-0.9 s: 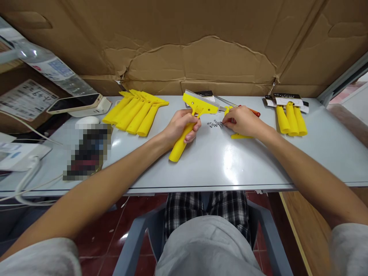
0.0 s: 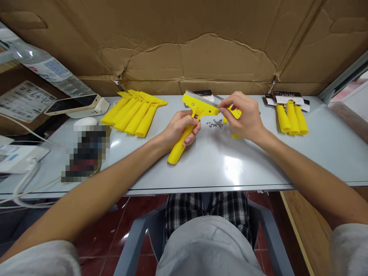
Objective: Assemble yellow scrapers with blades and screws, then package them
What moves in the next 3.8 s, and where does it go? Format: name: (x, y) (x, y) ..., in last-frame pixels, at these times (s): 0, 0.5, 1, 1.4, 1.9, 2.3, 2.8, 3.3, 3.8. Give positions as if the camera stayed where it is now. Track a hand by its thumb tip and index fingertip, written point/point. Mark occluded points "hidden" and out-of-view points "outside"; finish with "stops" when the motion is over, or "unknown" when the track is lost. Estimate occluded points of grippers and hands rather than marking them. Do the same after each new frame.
small metal screw: (219, 107) (213, 113) (213, 114) (214, 116) (213, 115) (213, 116) (212, 115) hidden hidden
left hand: (200, 124)/(193, 125) (202, 125)/(193, 122) (204, 128)/(193, 124) (205, 129)/(194, 125) (203, 127)/(196, 127) (204, 127)/(198, 131) (204, 126)/(198, 130) (204, 128)/(199, 132) (206, 129)/(198, 132)
right hand: (221, 108)/(220, 110) (217, 114)/(216, 112) (217, 117)/(217, 116) (217, 117)/(217, 117) (215, 115)/(221, 111) (211, 118)/(222, 113) (210, 118)/(220, 112) (214, 119)/(208, 105) (215, 119)/(207, 107)

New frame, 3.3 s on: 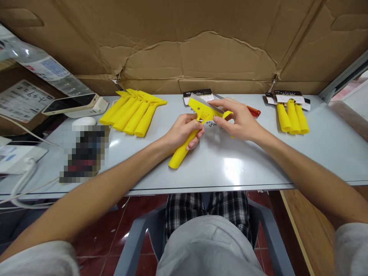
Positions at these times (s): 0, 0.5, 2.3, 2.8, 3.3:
red-handled screwdriver: (248, 109) (248, 109) hidden (265, 102) (267, 105)
left hand: (204, 128)/(199, 132) (206, 128)/(198, 132) (199, 120)/(196, 123) stops

